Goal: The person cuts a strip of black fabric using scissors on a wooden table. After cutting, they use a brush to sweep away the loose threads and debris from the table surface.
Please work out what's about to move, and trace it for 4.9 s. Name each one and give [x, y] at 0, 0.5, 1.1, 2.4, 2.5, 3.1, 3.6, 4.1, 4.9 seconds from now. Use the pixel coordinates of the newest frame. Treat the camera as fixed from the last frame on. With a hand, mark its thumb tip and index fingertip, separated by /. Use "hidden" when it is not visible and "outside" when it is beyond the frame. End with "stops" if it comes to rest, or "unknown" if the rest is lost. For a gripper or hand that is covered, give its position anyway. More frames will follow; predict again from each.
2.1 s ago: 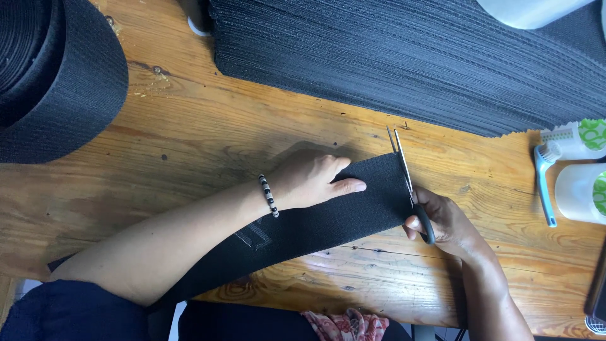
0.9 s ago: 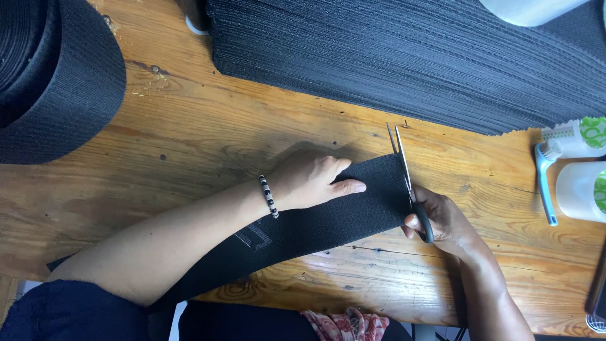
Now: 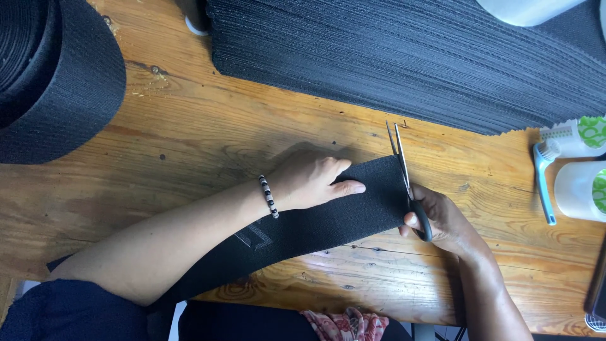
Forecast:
black-handled scissors: [408, 185] [407, 183] [407, 183] [406, 179] [405, 178] [407, 174] [441, 175] [423, 181] [412, 184]
left hand: [362, 185]/[335, 183] [362, 183]/[337, 181] [362, 183]/[337, 180] [362, 186]/[337, 182] [362, 186]/[336, 182] [363, 186]/[338, 181] [366, 182]/[336, 181] [368, 183]/[348, 173] [364, 183]/[347, 169]
right hand: [398, 217]/[399, 214] [397, 213]/[403, 215] [393, 215]/[399, 214] [390, 213]/[395, 210] [391, 213]/[395, 209] [392, 205]/[404, 209] [422, 201]/[423, 193] [412, 209]/[415, 196] [406, 213]/[414, 199]

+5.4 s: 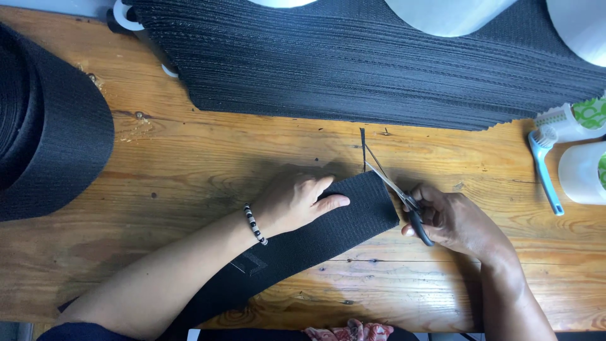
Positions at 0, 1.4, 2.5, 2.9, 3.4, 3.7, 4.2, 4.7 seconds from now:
right hand: [403, 233]/[416, 218] [395, 227]/[404, 225] [410, 229]/[409, 219] [400, 230]/[404, 220] [401, 232]/[408, 224] stops

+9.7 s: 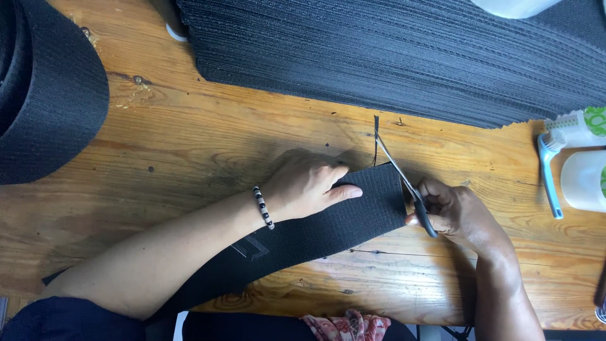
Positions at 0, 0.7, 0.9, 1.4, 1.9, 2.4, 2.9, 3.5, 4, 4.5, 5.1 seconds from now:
black-handled scissors: [409, 187] [408, 185] [408, 186] [409, 185] [408, 181] [410, 183] [424, 176] [428, 188] [412, 192] stops
right hand: [405, 223]/[421, 212] [403, 222]/[416, 210] [403, 221]/[421, 210] [405, 222]/[428, 210] [405, 220]/[429, 207] [410, 220]/[436, 209] [417, 210]/[428, 198] [424, 223]/[427, 205] [416, 230]/[426, 210] [410, 218]/[417, 215] [411, 217]/[414, 218]

